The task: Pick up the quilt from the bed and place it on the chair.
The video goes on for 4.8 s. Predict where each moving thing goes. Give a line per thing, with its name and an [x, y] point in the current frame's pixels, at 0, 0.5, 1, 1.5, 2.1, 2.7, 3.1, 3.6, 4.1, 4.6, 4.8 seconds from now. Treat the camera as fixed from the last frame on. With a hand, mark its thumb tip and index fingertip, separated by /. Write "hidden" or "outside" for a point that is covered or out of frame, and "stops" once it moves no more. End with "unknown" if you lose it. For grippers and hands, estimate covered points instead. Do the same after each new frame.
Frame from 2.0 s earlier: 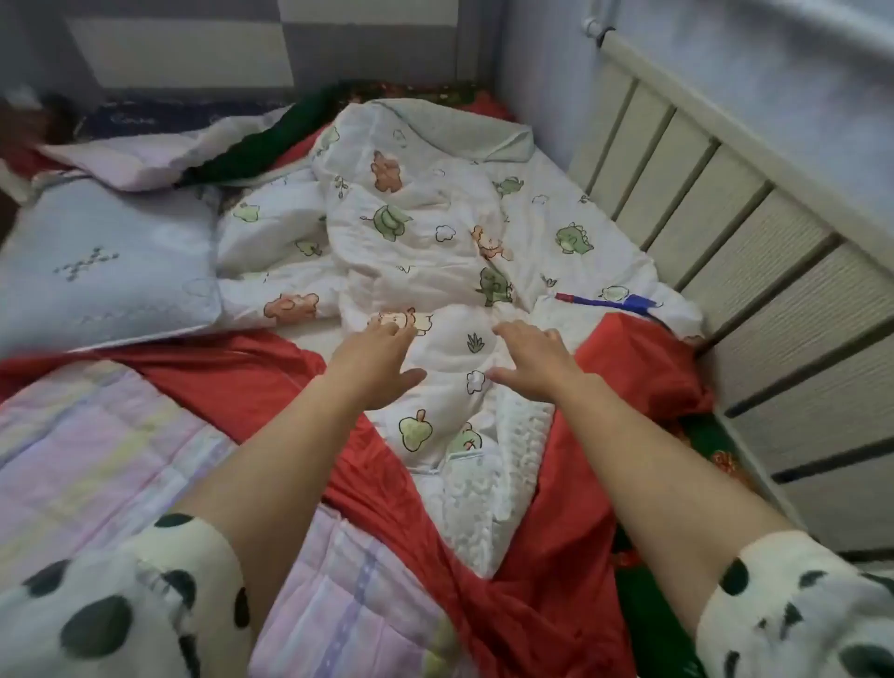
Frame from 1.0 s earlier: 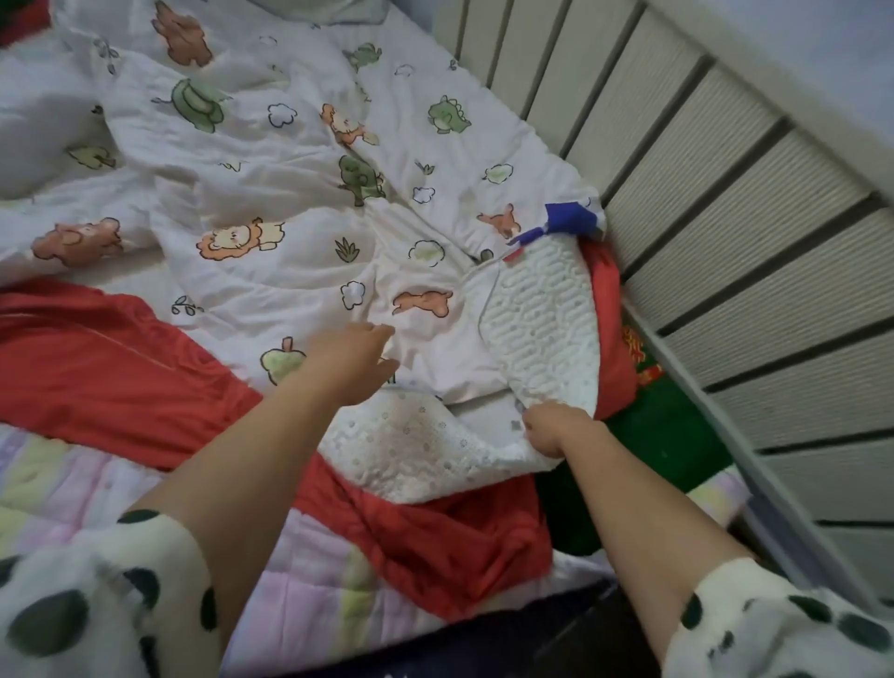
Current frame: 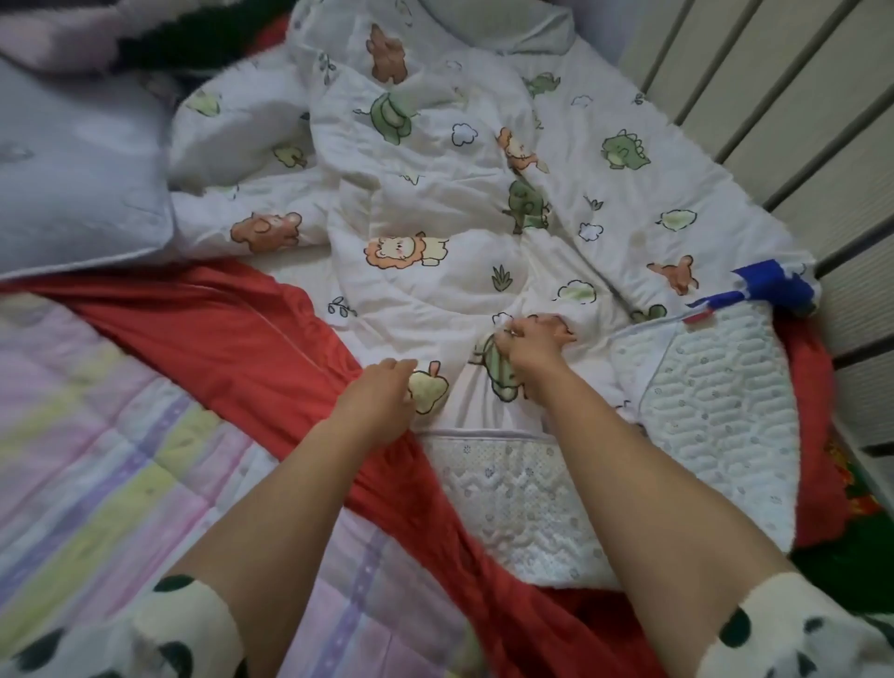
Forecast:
white cartoon-print quilt: [447, 203] [451, 159] [457, 139] [413, 235] [246, 532] [422, 290] [437, 289] [414, 279] [411, 291] [427, 318] [420, 371]
left hand: [408, 398]/[412, 354] [469, 227]/[435, 138] outside unknown
right hand: [498, 335]/[498, 346] outside unknown

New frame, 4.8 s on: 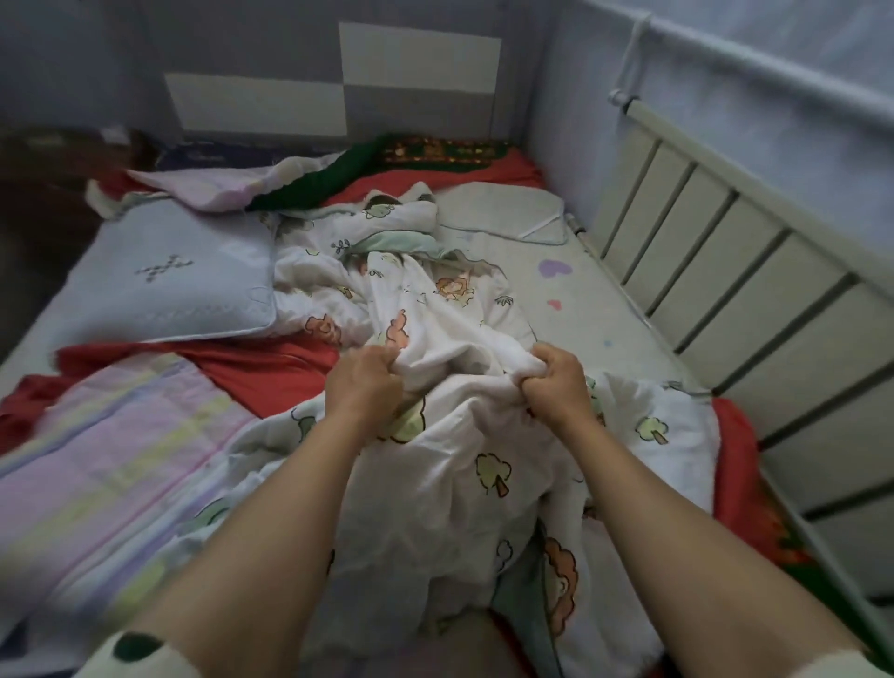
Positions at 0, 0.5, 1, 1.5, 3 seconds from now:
white cartoon-print quilt: [454, 412] [424, 528] [424, 496] [424, 405] outside
left hand: [379, 377]/[390, 366] [313, 571]/[339, 561] [337, 421]/[350, 392] [369, 346]/[352, 319] outside
right hand: [524, 385]/[534, 384] [535, 590]/[513, 539] [482, 410]/[497, 396] [435, 334]/[454, 324] outside/[538, 596]

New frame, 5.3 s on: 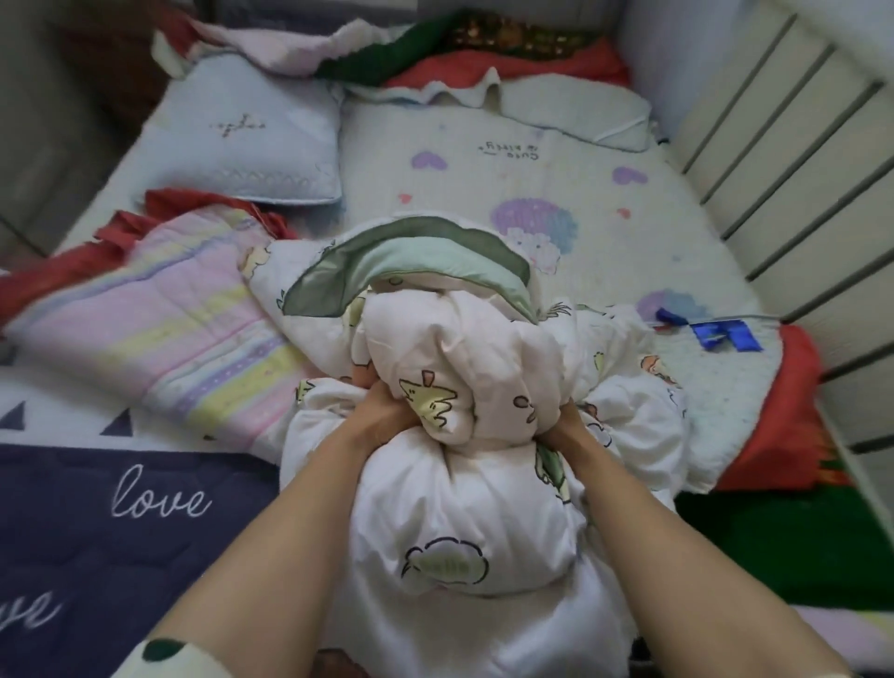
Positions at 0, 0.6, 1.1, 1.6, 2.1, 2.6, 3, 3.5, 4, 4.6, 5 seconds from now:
white cartoon-print quilt: [461, 426] [231, 293] hidden hidden hidden hidden hidden hidden hidden hidden hidden
right hand: [520, 419]/[534, 391] [490, 192]/[547, 112] unknown

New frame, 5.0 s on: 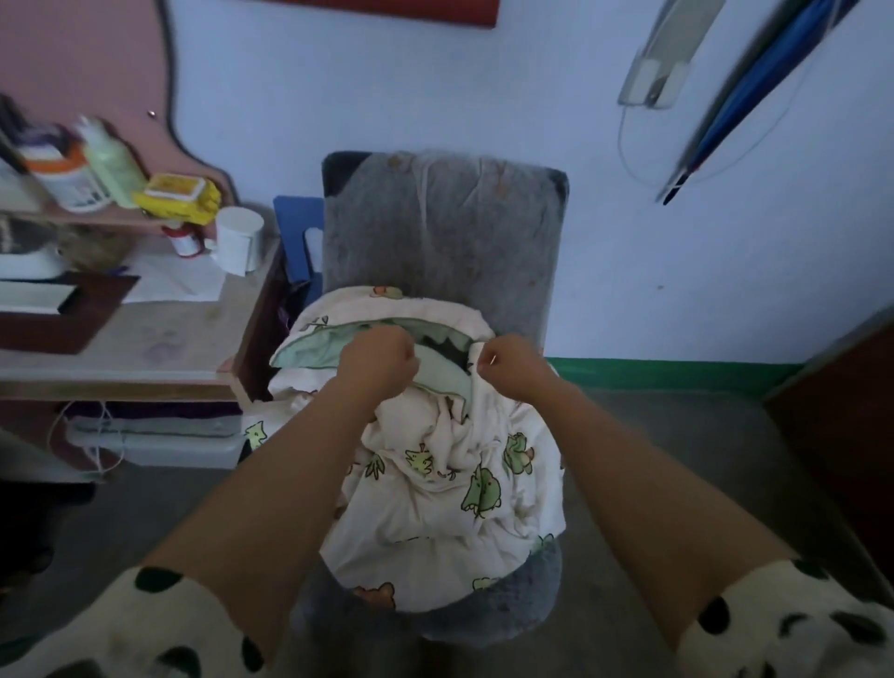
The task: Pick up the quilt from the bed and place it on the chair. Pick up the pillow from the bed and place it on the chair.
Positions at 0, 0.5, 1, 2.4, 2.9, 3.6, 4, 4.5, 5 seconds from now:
left hand: [414, 351]/[405, 362] [536, 350]/[515, 362] unknown
right hand: [486, 364]/[483, 370] [630, 412]/[620, 418] unknown

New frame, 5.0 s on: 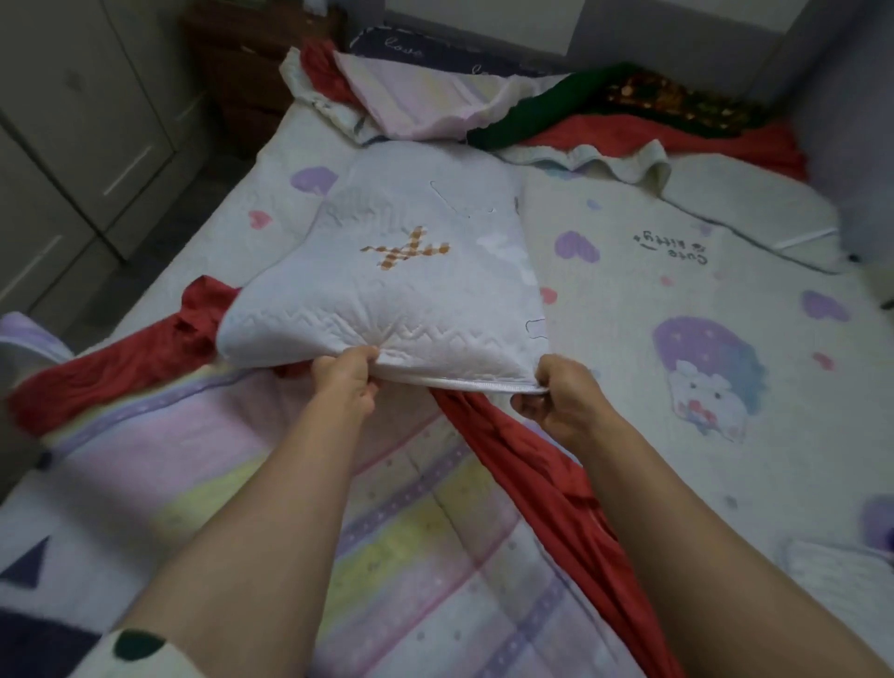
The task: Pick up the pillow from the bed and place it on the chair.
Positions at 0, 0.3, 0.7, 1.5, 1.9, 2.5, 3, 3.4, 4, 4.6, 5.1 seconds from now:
pale quilted pillow: [408, 259] [413, 401] [406, 478] [423, 421] [422, 468] hidden hidden hidden hidden hidden hidden
left hand: [381, 355]/[360, 345] [375, 529]/[368, 502] [326, 588]/[230, 575] [351, 347]/[264, 330] [329, 401]/[315, 380] unknown
right hand: [537, 389]/[542, 376] [580, 594]/[572, 593] [570, 659]/[554, 648] [501, 399]/[546, 412] [514, 435]/[543, 398] unknown

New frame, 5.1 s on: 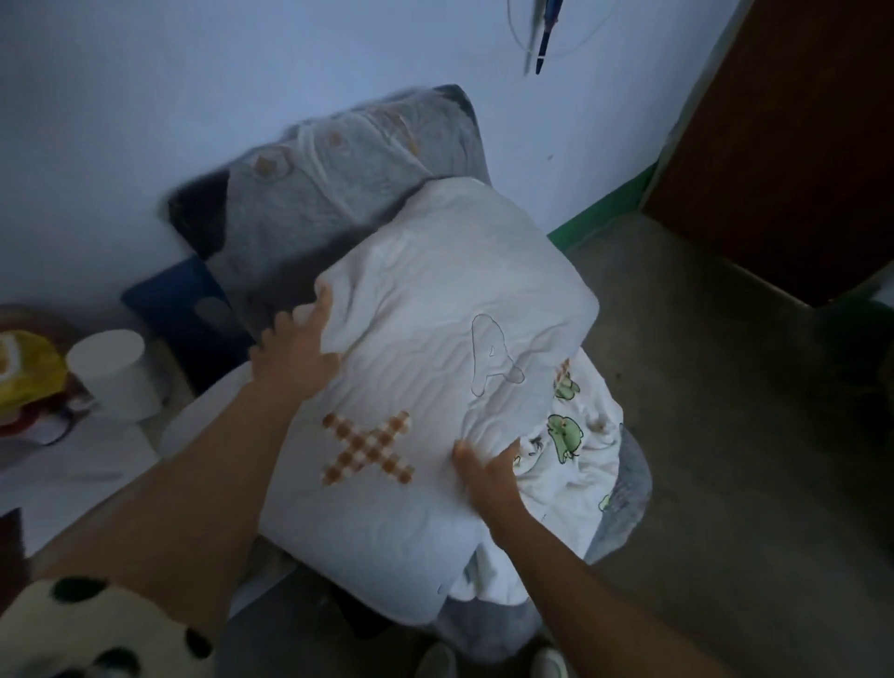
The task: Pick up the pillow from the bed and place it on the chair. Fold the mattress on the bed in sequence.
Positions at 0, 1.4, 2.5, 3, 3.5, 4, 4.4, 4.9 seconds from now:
pale quilted pillow: [412, 391] [883, 628] hidden hidden hidden hidden hidden hidden
left hand: [346, 347]/[323, 278] outside unknown

